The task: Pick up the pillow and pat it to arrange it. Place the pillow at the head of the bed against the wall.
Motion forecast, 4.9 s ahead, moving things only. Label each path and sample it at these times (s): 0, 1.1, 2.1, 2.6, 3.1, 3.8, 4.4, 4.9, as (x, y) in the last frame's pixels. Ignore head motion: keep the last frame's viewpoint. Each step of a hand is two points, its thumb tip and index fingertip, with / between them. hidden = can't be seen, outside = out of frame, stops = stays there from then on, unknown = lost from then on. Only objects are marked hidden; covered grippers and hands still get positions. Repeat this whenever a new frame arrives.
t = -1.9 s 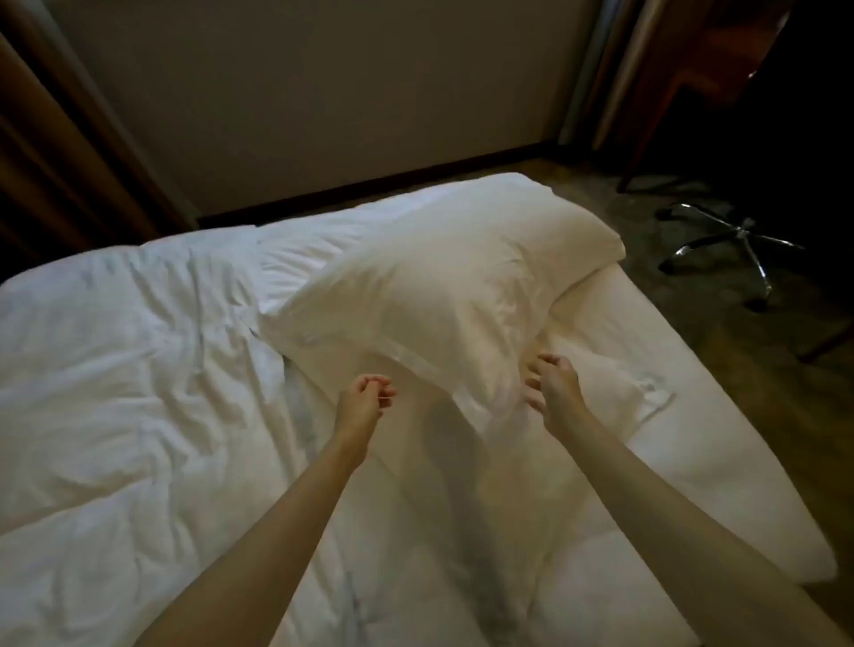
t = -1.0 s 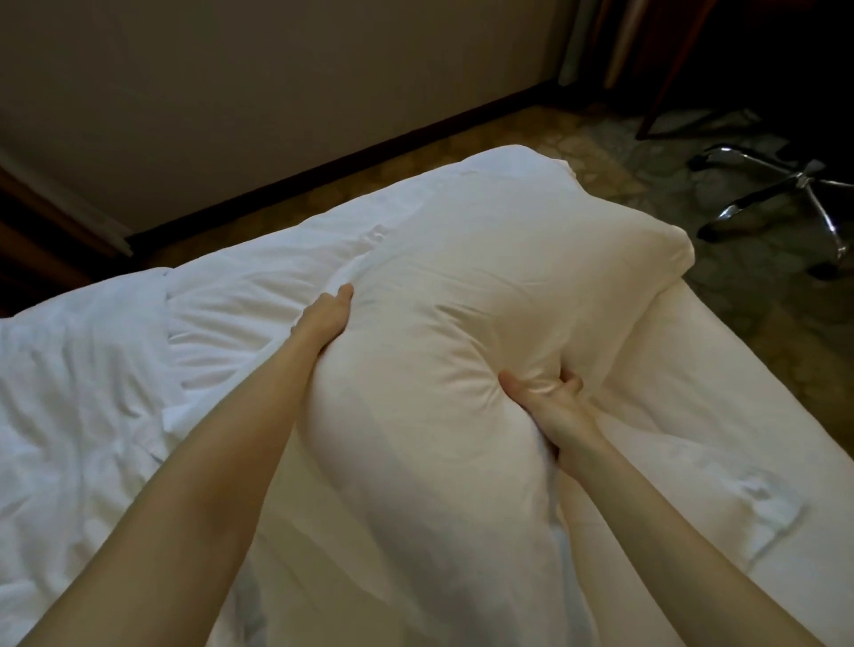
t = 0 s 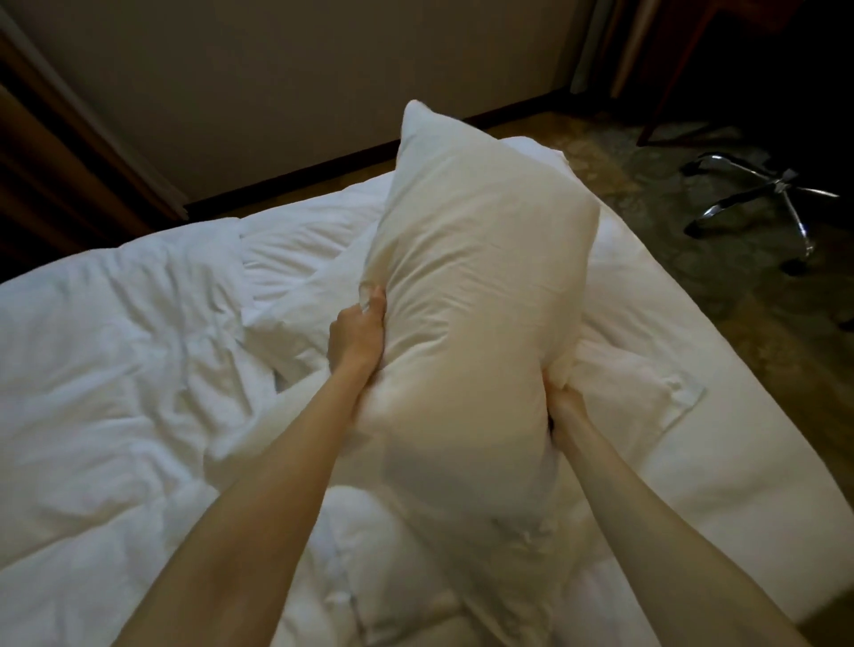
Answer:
plump white pillow: (460, 340) (351, 542) (373, 551) outside outside outside outside outside
left hand: (377, 285)/(380, 325) (222, 556)/(261, 552) (224, 559)/(262, 594) outside outside outside outside outside
right hand: (525, 371)/(529, 380) (445, 515)/(468, 494) (473, 485)/(472, 524) outside outside outside outside outside

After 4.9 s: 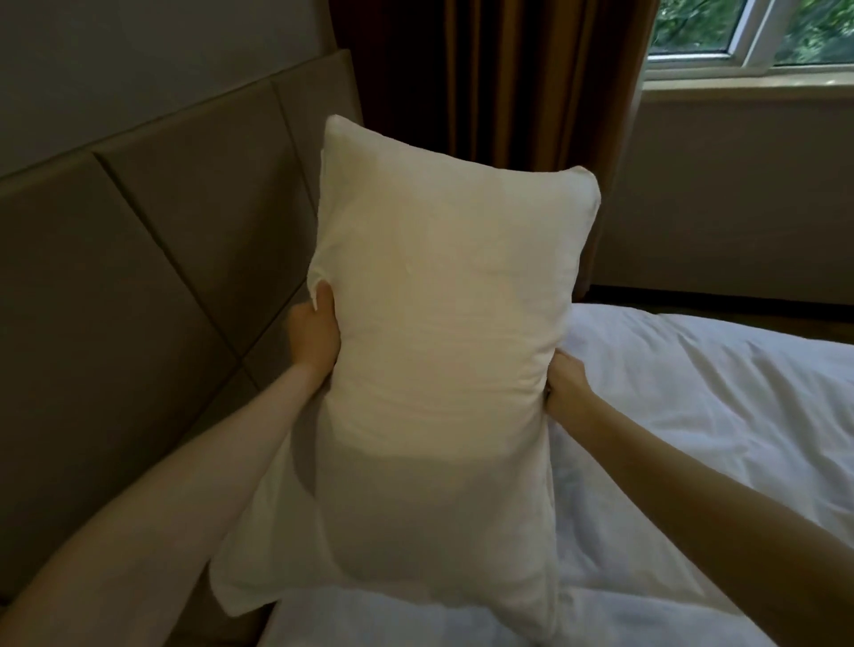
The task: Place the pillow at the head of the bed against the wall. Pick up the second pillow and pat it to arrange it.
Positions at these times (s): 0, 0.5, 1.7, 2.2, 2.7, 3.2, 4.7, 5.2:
plump white pillow: (438, 363) (407, 311) (401, 346) (401, 345) (406, 340) (417, 336) stops
left hand: (325, 282)/(341, 321) (349, 197)/(350, 226) (348, 296)/(338, 302) (313, 336)/(314, 342) (305, 387)/(315, 396) (369, 490)/(338, 519) outside outside
right hand: (537, 341)/(527, 351) (485, 295)/(475, 290) (489, 390)/(486, 389) (503, 376)/(495, 375) (542, 382)/(527, 381) (587, 480)/(560, 471) unknown

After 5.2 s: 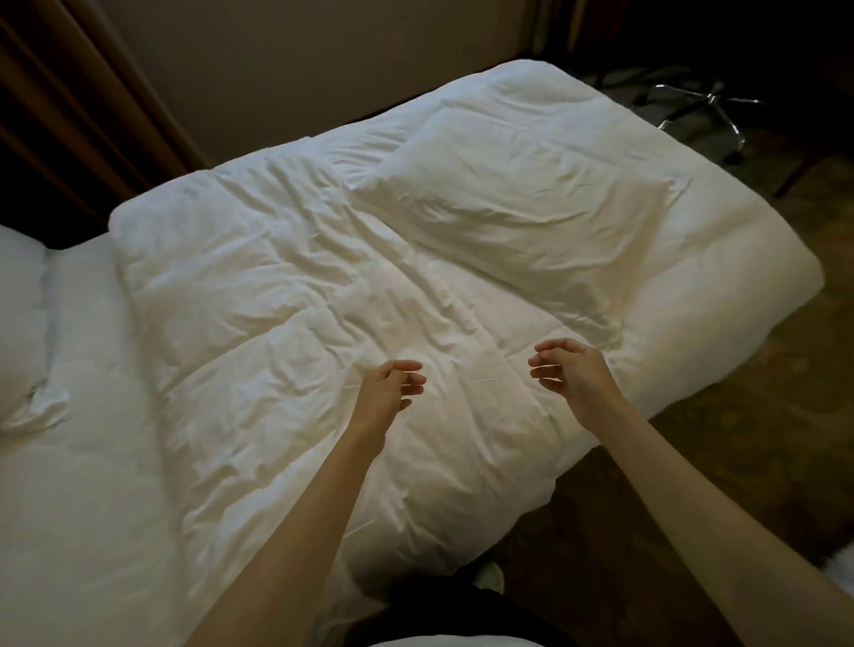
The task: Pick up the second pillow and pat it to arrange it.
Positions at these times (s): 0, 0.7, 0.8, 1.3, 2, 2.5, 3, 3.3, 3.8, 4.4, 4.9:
flatter white pillow: (523, 213) (523, 213) (523, 213) (523, 213) (511, 204) (520, 225) (531, 282) (524, 305) (518, 294) (503, 299) (348, 365)
left hand: (402, 375)/(423, 368) (460, 280)/(468, 294) (473, 265)/(478, 285) (508, 226)/(505, 249) (501, 217)/(507, 237) (493, 232)/(491, 249) (485, 274)/(474, 296) (474, 299)/(457, 326) (456, 276)/(439, 300) (457, 275)/(428, 279) (237, 341)/(216, 335)
right hand: (542, 359)/(535, 352) (590, 280)/(586, 275) (598, 265)/(595, 260) (595, 191)/(593, 185) (548, 185)/(571, 183) (565, 196)/(580, 208) (589, 257)/(598, 272) (590, 289)/(604, 302) (569, 261)/(595, 254) (539, 250)/(543, 232) (406, 282)/(409, 248)

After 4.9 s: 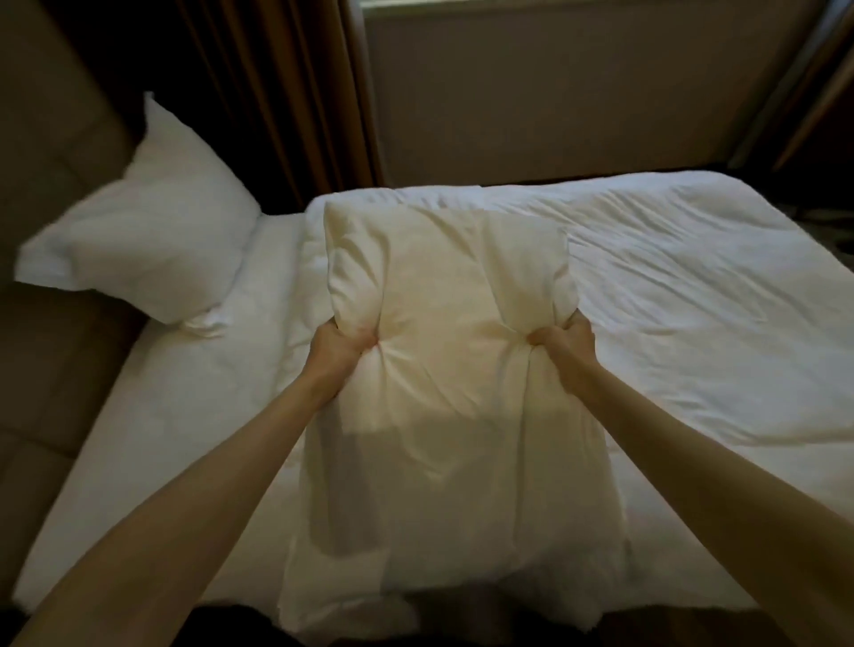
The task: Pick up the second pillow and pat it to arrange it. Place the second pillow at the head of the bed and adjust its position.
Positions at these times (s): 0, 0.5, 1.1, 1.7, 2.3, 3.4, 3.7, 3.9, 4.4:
flatter white pillow: (451, 387) (317, 360) (148, 387) outside outside outside stops
left hand: (378, 329)/(362, 318) (220, 305)/(211, 297) (40, 336)/(43, 328) outside outside outside (11, 332)/(29, 334) (62, 336)/(78, 339) (5, 324)/(18, 325)
right hand: (531, 336)/(544, 308) (399, 293)/(410, 267) (250, 327)/(269, 314) (107, 364)/(132, 359) (82, 360)/(82, 353) (127, 334)/(110, 341) (185, 296)/(167, 301) (212, 288)/(195, 290) (163, 295)/(146, 296)

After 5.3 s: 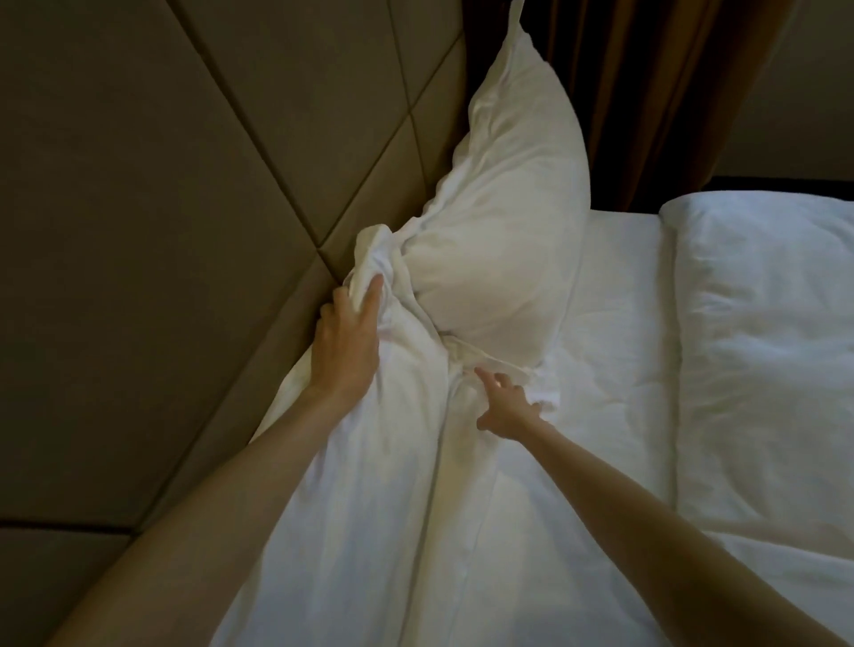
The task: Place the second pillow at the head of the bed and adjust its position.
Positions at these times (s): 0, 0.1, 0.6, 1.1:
flatter white pillow: (360, 487) (363, 489) (375, 478) (367, 543)
left hand: (373, 333)/(368, 276) (371, 333)/(371, 277) (375, 304)/(388, 256) (383, 351)/(394, 338)
right hand: (479, 426)/(478, 369) (477, 440)/(470, 381) (487, 429)/(482, 374) (582, 404)/(565, 394)

